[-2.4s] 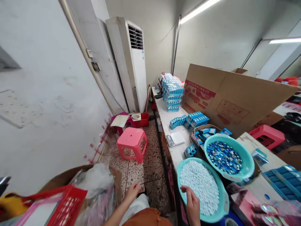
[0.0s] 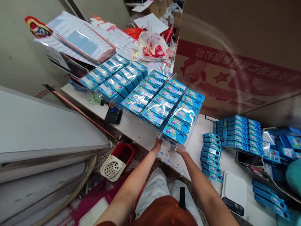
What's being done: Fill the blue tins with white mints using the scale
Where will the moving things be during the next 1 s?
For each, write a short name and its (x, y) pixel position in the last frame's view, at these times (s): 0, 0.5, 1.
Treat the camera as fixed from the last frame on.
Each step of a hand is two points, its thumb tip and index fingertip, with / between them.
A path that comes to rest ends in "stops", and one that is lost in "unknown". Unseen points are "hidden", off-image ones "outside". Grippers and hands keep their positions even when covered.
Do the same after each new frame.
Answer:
stack of plastic-wrapped blue tin packs: (166, 108) (171, 110) (175, 109)
left hand: (163, 138)/(164, 135) (155, 131)/(157, 133) (156, 129)/(158, 132)

